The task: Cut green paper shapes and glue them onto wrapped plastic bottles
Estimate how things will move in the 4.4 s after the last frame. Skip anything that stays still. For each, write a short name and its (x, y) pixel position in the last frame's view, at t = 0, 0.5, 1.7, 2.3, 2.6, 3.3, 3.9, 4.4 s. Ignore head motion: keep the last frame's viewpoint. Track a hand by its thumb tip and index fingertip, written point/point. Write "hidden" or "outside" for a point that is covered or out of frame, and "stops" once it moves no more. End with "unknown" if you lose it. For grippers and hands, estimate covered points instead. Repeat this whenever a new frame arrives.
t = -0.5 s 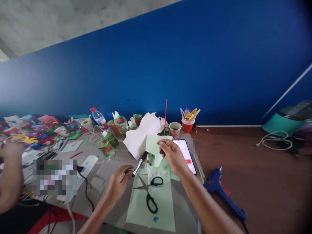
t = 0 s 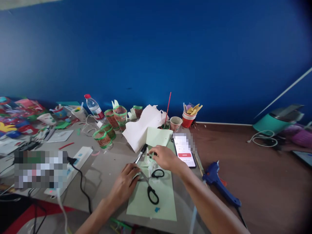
cut piece of light green paper: (158, 137) (158, 137) (158, 143) (171, 129) (163, 126) (150, 121) stops
black-handled scissors: (150, 181) (150, 181) (150, 181) (150, 181) (150, 181) (149, 183) (163, 176) (175, 175)
left hand: (138, 174)/(142, 172) (133, 179)/(139, 177) (139, 158)/(141, 153) (135, 154)/(136, 151) (135, 154)/(137, 151) (139, 160)/(142, 159) (137, 156)/(139, 157) (138, 156)/(138, 156)
right hand: (154, 156)/(148, 155) (151, 162)/(149, 163) (166, 157)/(163, 147) (181, 126)/(178, 130) unknown

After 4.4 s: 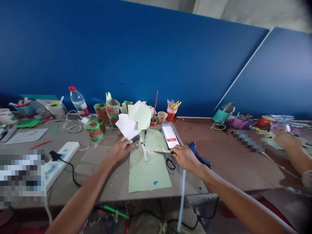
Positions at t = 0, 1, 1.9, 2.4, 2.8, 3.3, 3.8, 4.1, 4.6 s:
black-handled scissors: (166, 155) (172, 160) (179, 158) (180, 160) (179, 164) (177, 162) stops
white marker: (143, 150) (143, 150) (143, 150) (143, 150) (146, 148) (145, 148) (141, 139) (139, 138) (134, 140)
large light green paper sheet: (149, 170) (149, 170) (149, 170) (149, 170) (149, 170) (149, 170) (149, 170) (149, 162) (159, 145)
left hand: (132, 144)/(132, 146) (134, 144)/(136, 143) (156, 158)/(156, 156) (152, 134)/(154, 132) (146, 150)/(151, 150) (143, 152)/(145, 154) (138, 156)/(139, 155) (130, 152)/(133, 151) (131, 166)/(135, 157)
right hand: (175, 154)/(171, 153) (181, 158)/(176, 158) (186, 153)/(182, 154) (187, 155)/(182, 156) (187, 158)/(182, 160) (180, 158)/(178, 159) (173, 157)/(173, 158) (163, 149)/(163, 150) (147, 140)/(145, 142)

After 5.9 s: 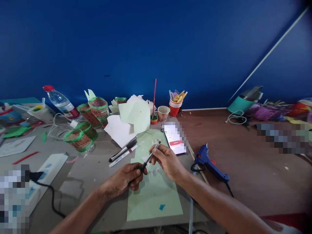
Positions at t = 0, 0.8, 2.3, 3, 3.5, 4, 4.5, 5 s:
black and clear pen: (151, 155) (155, 142) (161, 142) (164, 142) (155, 161) (151, 164) (149, 165) (148, 165)
large light green paper sheet: (153, 189) (153, 189) (159, 185) (160, 178) (155, 173) stops
left hand: (142, 170)/(146, 174) (131, 163)/(137, 162) (152, 204)/(157, 180) (154, 201)/(161, 192) (158, 199)/(156, 200) unknown
right hand: (152, 148)/(152, 151) (162, 140)/(162, 140) (164, 138)/(162, 139) (171, 141)/(165, 140) (150, 162)/(146, 162) (147, 166)/(141, 164) stops

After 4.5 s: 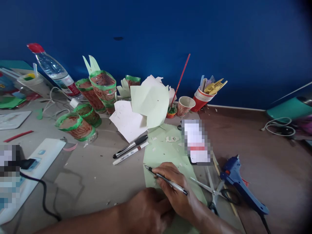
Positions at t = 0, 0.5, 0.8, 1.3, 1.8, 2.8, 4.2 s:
cut piece of light green paper: (151, 103) (151, 103) (151, 103) (151, 103) (151, 103) (151, 103) (158, 102)
black and clear pen: (166, 179) (166, 180) (165, 180) (166, 181) (166, 181) (167, 180) (197, 175)
right hand: (159, 177)/(152, 173) (158, 177)/(151, 172) (158, 177)/(150, 173) (159, 178)/(151, 174) (159, 178)/(152, 174) (159, 178)/(152, 173) (190, 174)/(187, 159)

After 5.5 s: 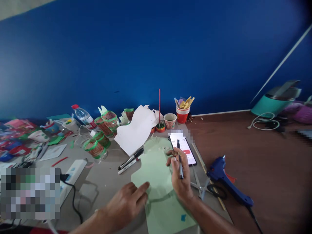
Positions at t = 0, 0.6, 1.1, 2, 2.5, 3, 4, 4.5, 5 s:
cut piece of light green paper: (153, 173) (153, 180) (153, 186) (150, 190) (147, 172) (159, 166) stops
black-handled scissors: (204, 190) (204, 190) (204, 190) (204, 190) (204, 190) (204, 190) (209, 197) (198, 135) (186, 126)
black and clear pen: (180, 159) (167, 163) (161, 168) (162, 170) (168, 177) (168, 182) (159, 182) (157, 180) (158, 169)
left hand: (141, 196)/(144, 195) (138, 202)/(146, 189) (136, 195)/(147, 185) (140, 211)/(150, 192) (155, 189)/(161, 182) (185, 185)/(192, 182) (200, 183)/(199, 184) (184, 128)/(188, 130) (179, 121)/(180, 122)
right hand: (175, 158)/(173, 150) (161, 165)/(159, 155) (158, 173)/(153, 161) (156, 175)/(154, 160) (161, 179)/(158, 165) (165, 216)/(153, 198) (153, 224)/(150, 202) (147, 212)/(147, 195) (146, 194)/(149, 179)

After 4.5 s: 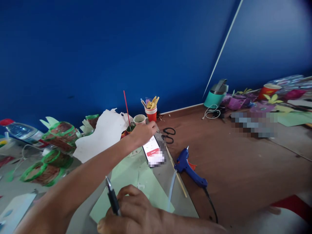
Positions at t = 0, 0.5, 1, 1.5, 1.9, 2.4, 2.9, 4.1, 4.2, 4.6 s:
cut piece of light green paper: (122, 182) (122, 182) (122, 182) (127, 206) (130, 201) (132, 195) (131, 193) (130, 178) (129, 178) (138, 189)
black-handled scissors: (164, 135) (155, 126) (151, 129) stops
black and clear pen: (113, 199) (117, 185) (124, 187) (130, 185) (137, 170) (129, 176) (134, 176) (120, 191) (120, 190) (142, 164)
left hand: (149, 131)/(154, 131) (147, 123)/(148, 124) (137, 129)/(141, 125) (107, 226)/(117, 206) outside/(127, 211) (140, 229)/(145, 212) (140, 231)/(142, 202) (140, 225)/(146, 206) (140, 225)/(145, 204) (140, 229)/(141, 203)
right hand: outside/(95, 226) (100, 222)/(102, 202) (117, 213)/(111, 196) (128, 189)/(120, 174) (135, 169)/(129, 162) (123, 175)/(121, 175) (128, 175)/(125, 174) (118, 195)/(108, 189) (117, 193)/(109, 188) (137, 162)/(135, 159)

